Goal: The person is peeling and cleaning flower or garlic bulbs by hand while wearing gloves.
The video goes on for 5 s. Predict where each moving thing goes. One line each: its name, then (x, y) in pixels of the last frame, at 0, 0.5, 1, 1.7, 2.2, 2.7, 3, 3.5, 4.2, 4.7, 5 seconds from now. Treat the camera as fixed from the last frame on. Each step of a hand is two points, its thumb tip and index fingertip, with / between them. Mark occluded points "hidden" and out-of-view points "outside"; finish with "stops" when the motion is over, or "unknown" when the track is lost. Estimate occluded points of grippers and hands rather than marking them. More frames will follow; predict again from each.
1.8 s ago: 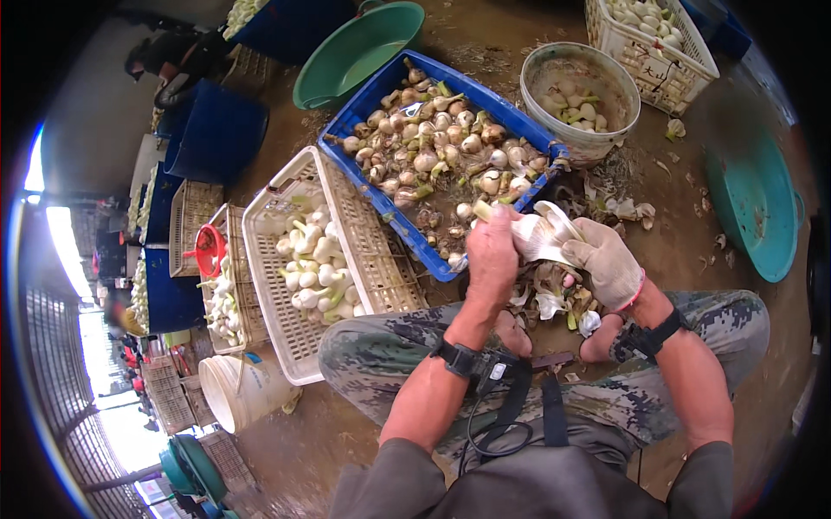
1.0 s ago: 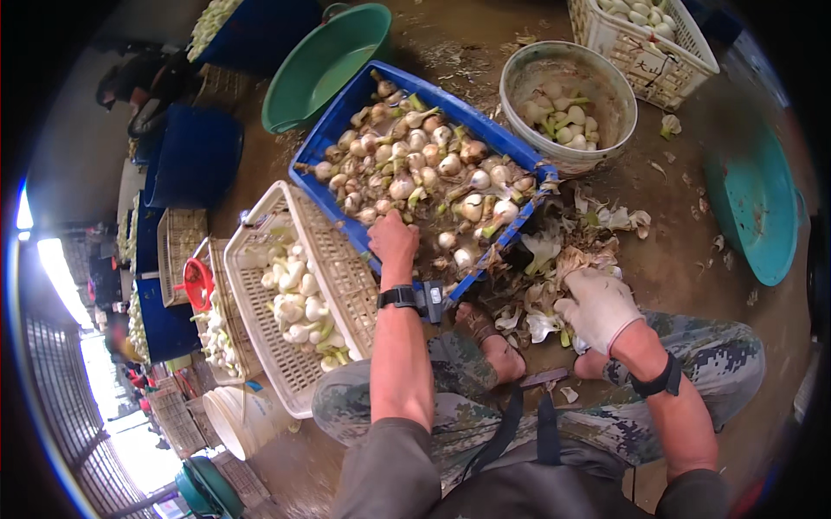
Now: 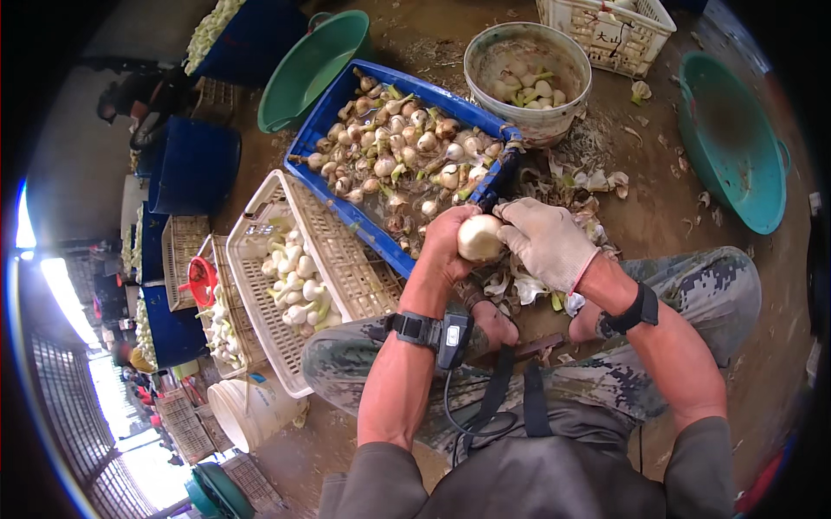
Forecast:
garlic bulb: (479, 237) (488, 267) (491, 265) (502, 250) (503, 251) (508, 236) (489, 226) (501, 242) (484, 227) (507, 205) (508, 209)
left hand: (475, 206)/(482, 211) (482, 236)/(486, 237) (492, 233)/(498, 233) (494, 217)/(508, 218) (489, 217)/(502, 228) (513, 243)/(496, 188) (477, 210)/(490, 185) (474, 208)/(505, 206) (468, 211)/(480, 204) (509, 226)/(489, 205) (516, 230)/(494, 207)
right hand: (506, 231)/(510, 224) (515, 267)/(512, 258) (514, 255)/(522, 249) (520, 232)/(529, 234) (520, 238)/(530, 228) (553, 173)/(536, 179) (552, 175)/(542, 177) (518, 231)/(523, 221) (569, 169)/(549, 169) (518, 216)/(525, 194) (531, 206)/(536, 204)

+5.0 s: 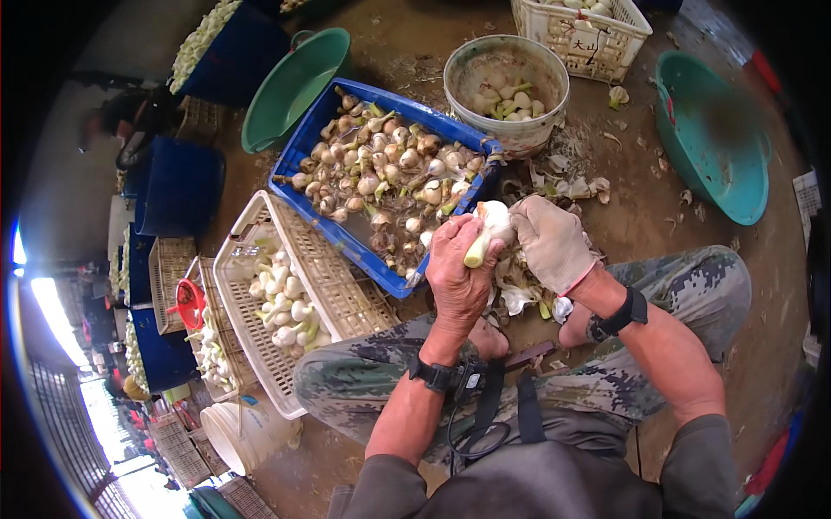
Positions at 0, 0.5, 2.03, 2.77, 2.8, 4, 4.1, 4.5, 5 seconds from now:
garlic bulb: (492, 222) (497, 221) (498, 252) (421, 219) (411, 216) hidden hidden hidden hidden
garlic bulb: (432, 192) (432, 192) (432, 192) hidden hidden (435, 186) (432, 187) (423, 190) (470, 235)
left hand: (501, 242)/(477, 221) (502, 244)/(487, 217) (498, 267)/(507, 229) (394, 229)/(399, 205) (380, 228)/(386, 205) (444, 201)/(429, 189) (441, 200)/(425, 188) (420, 201)/(425, 183) (484, 238)/(473, 216)
right hand: (514, 218)/(519, 216) (523, 205)/(525, 192) (509, 229)/(506, 231) (520, 267)/(533, 259) (516, 274)/(531, 265) (507, 288)/(518, 279) (507, 289)/(516, 280) (506, 245)/(509, 247) (498, 240)/(495, 241)

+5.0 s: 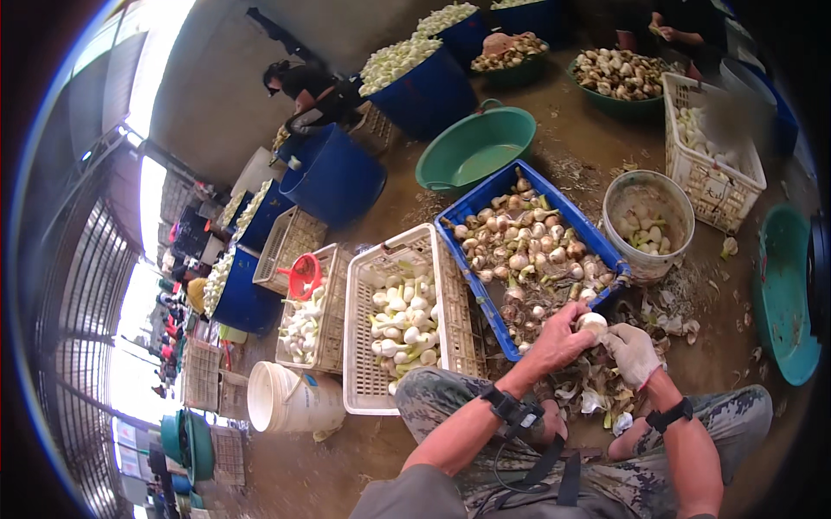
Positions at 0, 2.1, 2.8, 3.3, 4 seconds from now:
garlic bulb: (591, 326) (592, 281) (590, 310) (587, 335) (593, 337)
left hand: (595, 334)/(593, 315) (563, 276)/(566, 281) (608, 326)/(596, 302) (586, 340)/(580, 288) (586, 340)/(599, 304)
right hand: (603, 339)/(600, 341) (610, 285)/(608, 276) (615, 324)/(609, 325) (635, 306)/(629, 311) (601, 334)/(592, 349)

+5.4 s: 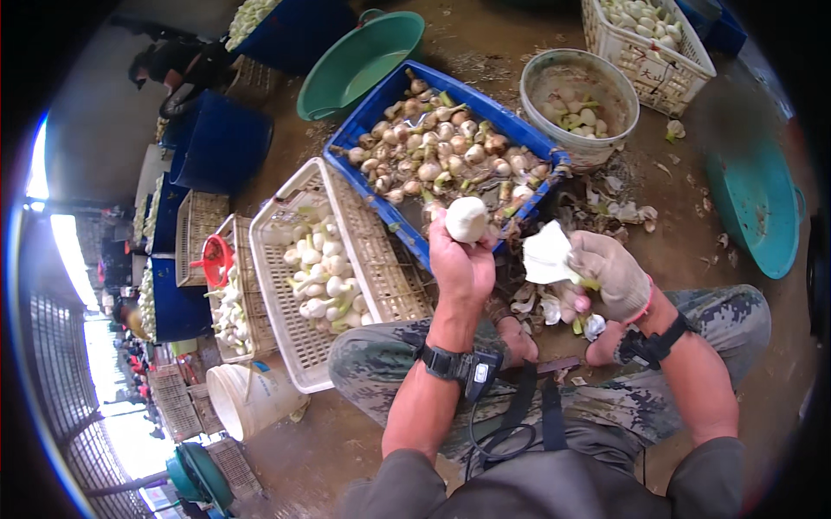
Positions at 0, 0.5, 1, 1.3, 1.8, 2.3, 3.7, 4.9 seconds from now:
garlic bulb: (522, 193) (522, 193) (519, 196) (538, 179) (562, 231) (551, 240) (528, 244) (560, 255)
left hand: (438, 210)/(458, 205) (373, 190)/(390, 184) (505, 214)/(497, 217) (503, 198)/(509, 195) (529, 244)/(525, 218) (545, 255)/(532, 224) (508, 232)/(523, 224) (545, 267)/(543, 210)
right hand: (569, 250)/(569, 265) (574, 294)/(581, 289) (566, 293)/(573, 291) (574, 222)/(561, 229) (568, 236)/(559, 212) (560, 242)/(557, 227) (621, 192)/(608, 202) (582, 226)/(569, 231)

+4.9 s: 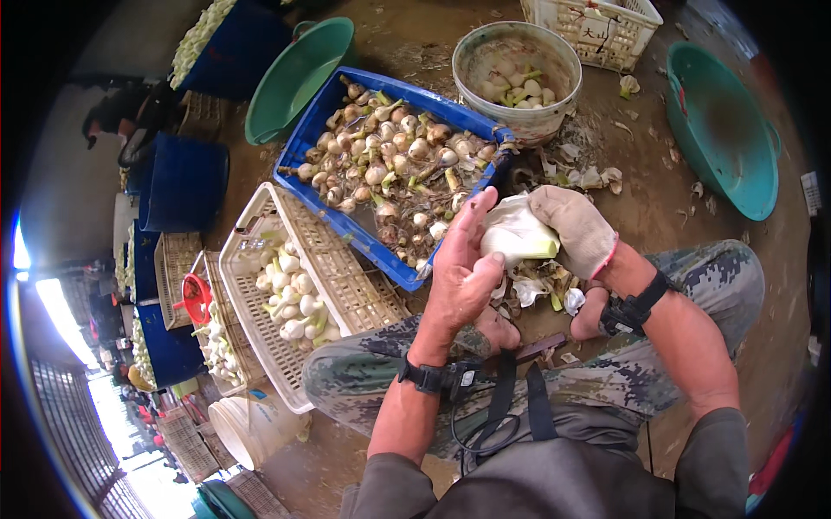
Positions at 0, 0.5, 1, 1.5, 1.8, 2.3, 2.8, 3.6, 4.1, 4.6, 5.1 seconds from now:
garlic bulb: (506, 241) (484, 231) (259, 260) hidden hidden hidden hidden hidden hidden hidden hidden
garlic bulb: (386, 210) (386, 210) (386, 210) (386, 215) (401, 203) (451, 203) (483, 242) (491, 231) (474, 239) (517, 251) (507, 214)
left hand: (496, 256)/(485, 195) (454, 223)/(476, 205) (276, 244)/(294, 224) (391, 209)/(382, 213) (394, 194)/(392, 193) (422, 179)/(456, 178) (454, 218)/(479, 214) (451, 209)/(483, 200) (454, 218)/(471, 210) (535, 255)/(497, 199) (503, 238)/(477, 189)
right hand: (532, 204)/(519, 212) (546, 178)/(517, 188) (531, 250)/(545, 247) (524, 287)/(535, 282) (521, 287)/(530, 281) (509, 214)/(507, 207) (508, 238)/(515, 236) (524, 217)/(515, 223) (572, 159)/(570, 162) (524, 223)/(526, 229) (543, 184)/(527, 193)

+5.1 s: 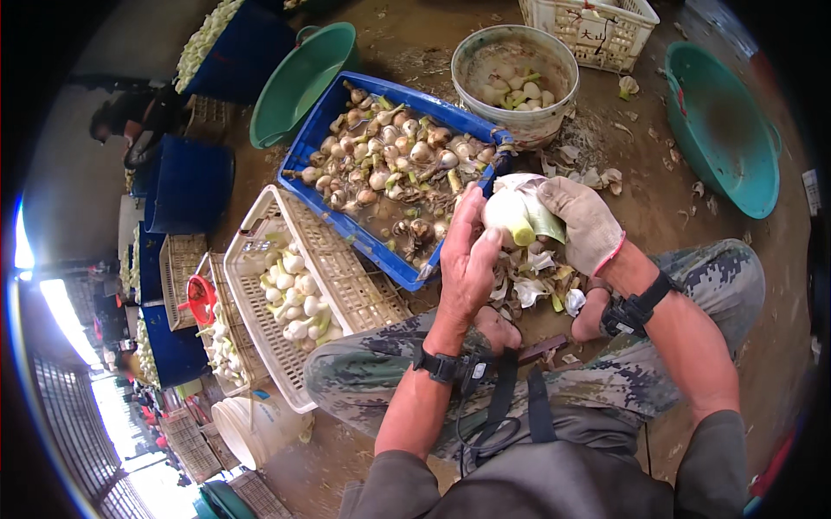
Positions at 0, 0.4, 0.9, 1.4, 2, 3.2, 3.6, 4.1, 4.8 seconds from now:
garlic bulb: (506, 214) (467, 212) (285, 246) hidden hidden hidden hidden hidden hidden
garlic bulb: hidden hidden hidden (419, 233) (427, 222) (486, 232) (498, 239) (496, 236) (485, 246)
left hand: (502, 238)/(477, 190) (425, 208)/(439, 204) (273, 262)/(280, 250) (402, 212)/(403, 231) (417, 226)/(416, 218) (491, 240)/(475, 211) (505, 249)/(487, 221) (499, 240)/(482, 210) (475, 244)/(490, 214)
right hand: (542, 184)/(526, 193) (550, 177)/(536, 182) (553, 222)/(559, 219) (534, 246)/(543, 238) (522, 245)/(530, 239) (513, 228)/(517, 226) (519, 234)/(523, 232) (520, 229)/(523, 226) (519, 230)/(513, 222)

